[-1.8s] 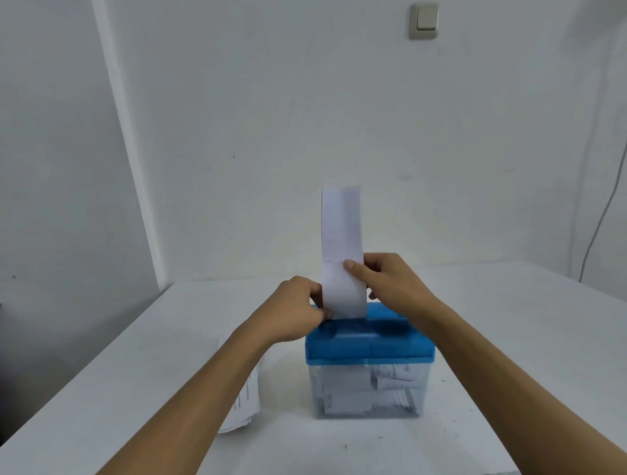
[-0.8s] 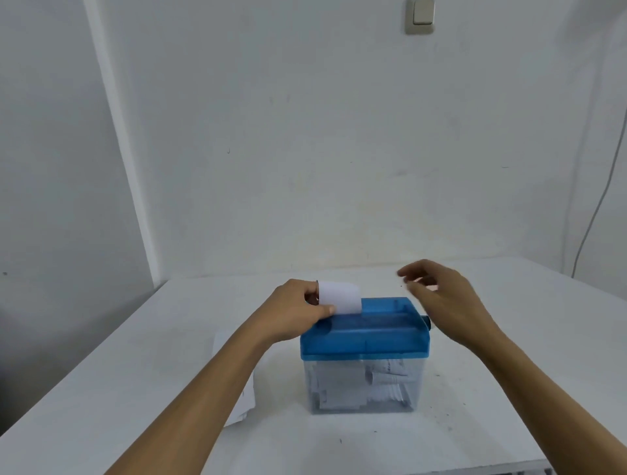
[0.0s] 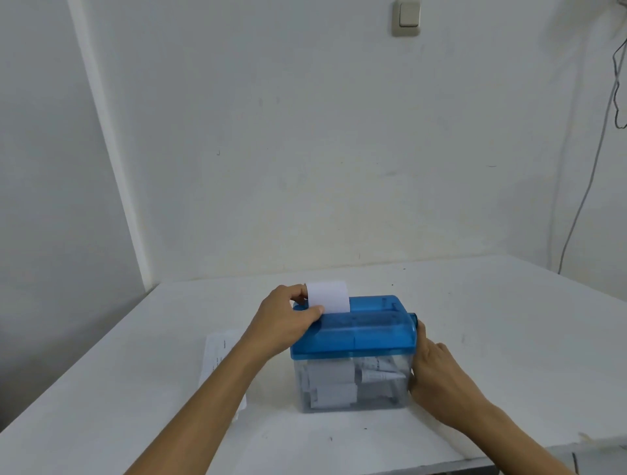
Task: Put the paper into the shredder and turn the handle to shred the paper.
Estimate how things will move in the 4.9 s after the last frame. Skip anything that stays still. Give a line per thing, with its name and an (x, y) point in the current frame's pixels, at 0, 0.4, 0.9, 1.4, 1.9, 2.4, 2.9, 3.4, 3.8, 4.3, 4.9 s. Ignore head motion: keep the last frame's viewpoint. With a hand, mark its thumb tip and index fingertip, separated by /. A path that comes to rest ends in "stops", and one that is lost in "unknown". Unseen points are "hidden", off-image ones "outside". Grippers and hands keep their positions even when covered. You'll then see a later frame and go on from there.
blank white paper strip: (328, 295) (316, 290) (316, 290) (316, 290) (316, 290) (316, 290) (316, 290) (316, 290) (316, 290) (316, 290) hidden
shredder crank handle: (415, 333) (424, 352) (414, 313) (418, 323) (431, 328) (408, 296) (422, 365) (413, 278) (419, 344) (434, 315) (420, 327)
left hand: (323, 302)/(319, 296) (348, 312)/(319, 293) (347, 311)/(320, 291) (354, 313)/(321, 289) (350, 311)/(319, 286) (352, 314)/(319, 287) (353, 314)/(317, 286) (353, 318)/(319, 290) stops
right hand: (398, 363)/(399, 312) (431, 376)/(417, 353) (412, 307)/(422, 318) (401, 319)/(401, 342) (407, 320)/(447, 351) (389, 268)/(402, 302) (411, 347)/(419, 374) (404, 276)/(416, 271) (409, 333)/(400, 342) (425, 319)/(433, 316) (410, 341)/(405, 334)

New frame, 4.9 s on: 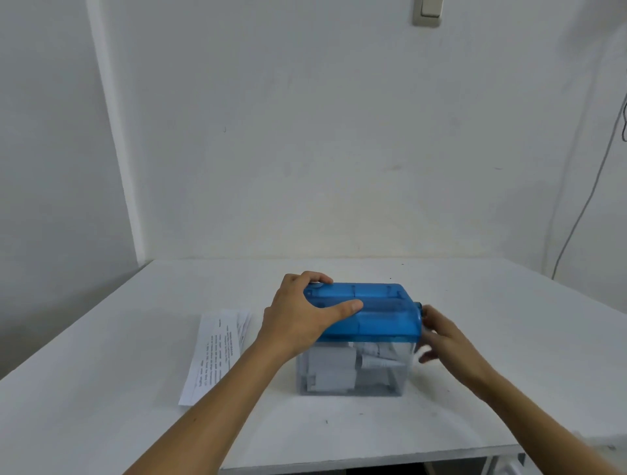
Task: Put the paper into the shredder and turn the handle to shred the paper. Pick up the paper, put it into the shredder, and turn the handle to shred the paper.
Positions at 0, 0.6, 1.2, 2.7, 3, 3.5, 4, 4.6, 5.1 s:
paper strips with printed text: (213, 357) (213, 357) (213, 357) (220, 343) (210, 335) (224, 274) (351, 209) (377, 242) (377, 276)
shredder crank handle: (422, 318) (420, 266) (414, 288) stops
left hand: (361, 305)/(335, 285) (362, 303)/(335, 283) (246, 266)/(248, 268) (192, 338)/(196, 348) (185, 329)/(201, 346) (220, 276)/(223, 261) (343, 211)/(352, 214) (368, 286)/(367, 282) (369, 281)/(369, 278)
right hand: (411, 331)/(406, 325) (412, 261)/(418, 261) (317, 246)/(309, 242) (238, 339)/(248, 316) (227, 340)/(237, 319) (236, 285)/(237, 272) (368, 248)/(356, 262) (387, 272)/(391, 290) (385, 283)/(391, 288)

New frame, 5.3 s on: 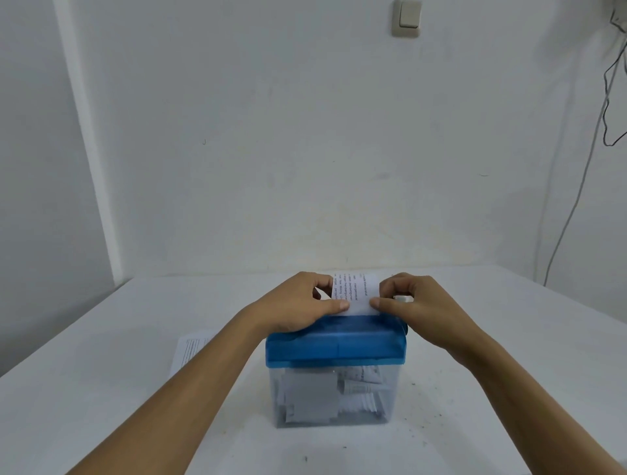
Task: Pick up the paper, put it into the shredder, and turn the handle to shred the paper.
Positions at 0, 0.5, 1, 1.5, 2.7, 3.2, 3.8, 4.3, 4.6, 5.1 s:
paper strips with printed text: (356, 293) (354, 295) (353, 296) (366, 302) stops
shredder crank handle: (403, 300) (403, 300) (404, 331) (406, 367) (419, 317) (411, 330) (431, 391) (407, 304) (412, 336) (429, 385)
left hand: (349, 297)/(352, 291) (351, 299)/(350, 290) (351, 304)/(348, 290) (381, 324)/(347, 303) (386, 328)/(354, 307) (385, 332)/(349, 307) (388, 330)/(353, 297) (385, 332)/(352, 296) (385, 330)/(348, 305) (385, 330)/(347, 300)
right hand: (368, 298)/(378, 310) (407, 313)/(384, 277) (374, 361)/(368, 321) (384, 387)/(385, 364) (386, 291)/(423, 309) (382, 292)/(401, 328) (399, 373)/(435, 395) (393, 251)/(405, 277) (393, 321)/(399, 347) (406, 395)/(430, 400)

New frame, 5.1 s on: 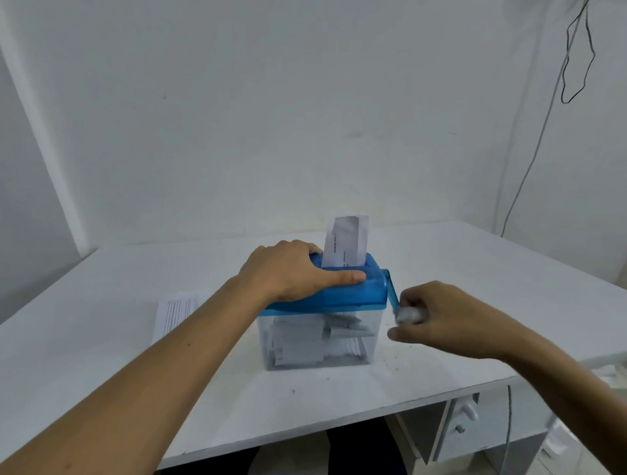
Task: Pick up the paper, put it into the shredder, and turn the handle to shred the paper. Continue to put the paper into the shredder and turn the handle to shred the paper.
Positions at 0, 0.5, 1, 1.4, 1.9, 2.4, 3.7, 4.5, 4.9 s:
paper strips with printed lines: (176, 313) (176, 313) (176, 313) (176, 313) (176, 313) (176, 313) (176, 313) (178, 333) (182, 318)
shredder crank handle: (403, 311) (397, 248) (383, 269) (386, 317) (403, 245) (387, 278) hidden (388, 245) (388, 245)
left hand: (363, 273)/(326, 253) (363, 278)/(328, 251) (368, 284)/(330, 263) (363, 282)/(323, 258) (363, 288)/(330, 257) (364, 286)/(331, 263) (282, 202)/(288, 220) (151, 325)/(156, 319) (158, 324)/(155, 316)
right hand: (382, 328)/(403, 331) (381, 238)/(408, 266) (367, 250)/(380, 265) (382, 291)/(380, 322) (386, 244)/(395, 262) (373, 271)/(370, 286) (298, 206)/(303, 210) (159, 344)/(201, 323) (188, 325)/(204, 313)

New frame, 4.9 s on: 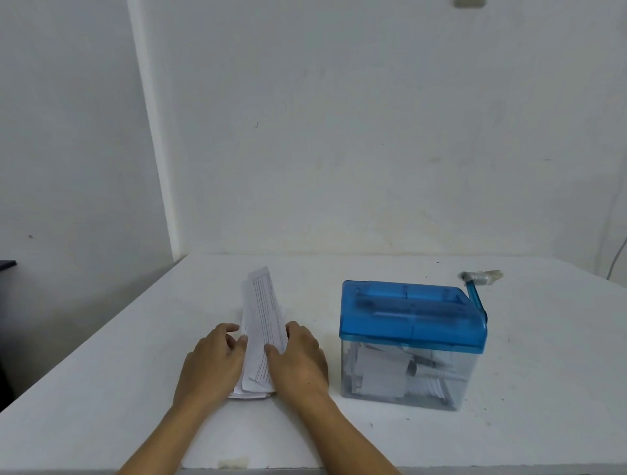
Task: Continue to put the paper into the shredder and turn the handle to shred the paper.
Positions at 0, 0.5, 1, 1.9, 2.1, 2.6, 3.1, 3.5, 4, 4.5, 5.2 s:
paper strips with printed lines: (264, 330) (264, 326) (262, 336) (266, 283) (264, 246) (365, 212) (396, 228) (397, 265) (406, 263) (408, 270) (409, 277)
shredder crank handle: (473, 281) (473, 281) (473, 281) (473, 281) (473, 281) (473, 281) (473, 281) (473, 281) (473, 281) (473, 281) (475, 317)
left hand: (242, 332)/(238, 325) (242, 326)/(240, 347) (241, 319)/(244, 347) (237, 277)/(261, 293) (262, 242)/(269, 242) (361, 230)/(353, 223) (380, 274)/(375, 253) (375, 289)/(378, 266) (375, 287)/(371, 275) (384, 279)/(383, 275) (382, 280)/(383, 272)
right hand: (268, 338)/(281, 328) (273, 326)/(273, 323) (270, 331)/(271, 317) (268, 293)/(271, 277) (270, 272)/(271, 250) (362, 249)/(360, 236) (388, 272)/(384, 247) (396, 287)/(394, 275) (402, 285)/(402, 277) (400, 277)/(407, 286) (467, 348)/(455, 288)

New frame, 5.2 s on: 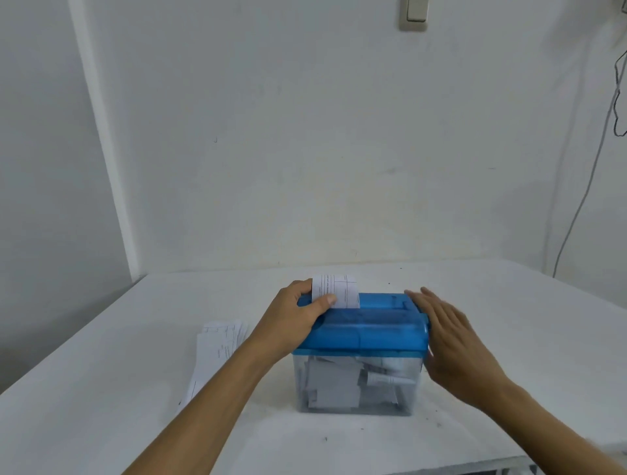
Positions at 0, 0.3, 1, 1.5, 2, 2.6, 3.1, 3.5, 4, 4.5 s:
paper strips with printed lines: (336, 291) (326, 306) stops
shredder crank handle: (426, 321) (427, 336) (446, 303) (428, 318) (453, 368) (427, 315) (448, 370) (432, 280) (431, 370) (437, 288)
left hand: (333, 292)/(335, 283) (357, 316)/(333, 287) (360, 324)/(337, 283) (359, 320)/(343, 289) (362, 314)/(347, 291) (359, 314)/(336, 281) (359, 313)/(334, 282) (357, 318)/(334, 285) (359, 320)/(337, 291) (358, 326)/(336, 291)
right hand: (420, 352)/(405, 295) (408, 365)/(395, 330) (430, 319)/(445, 313) (414, 316)/(409, 325) (440, 384)/(454, 378) (412, 311)/(408, 315) (437, 378)/(453, 380) (425, 277)/(433, 270) (431, 370)/(427, 373) (433, 283)/(433, 272)

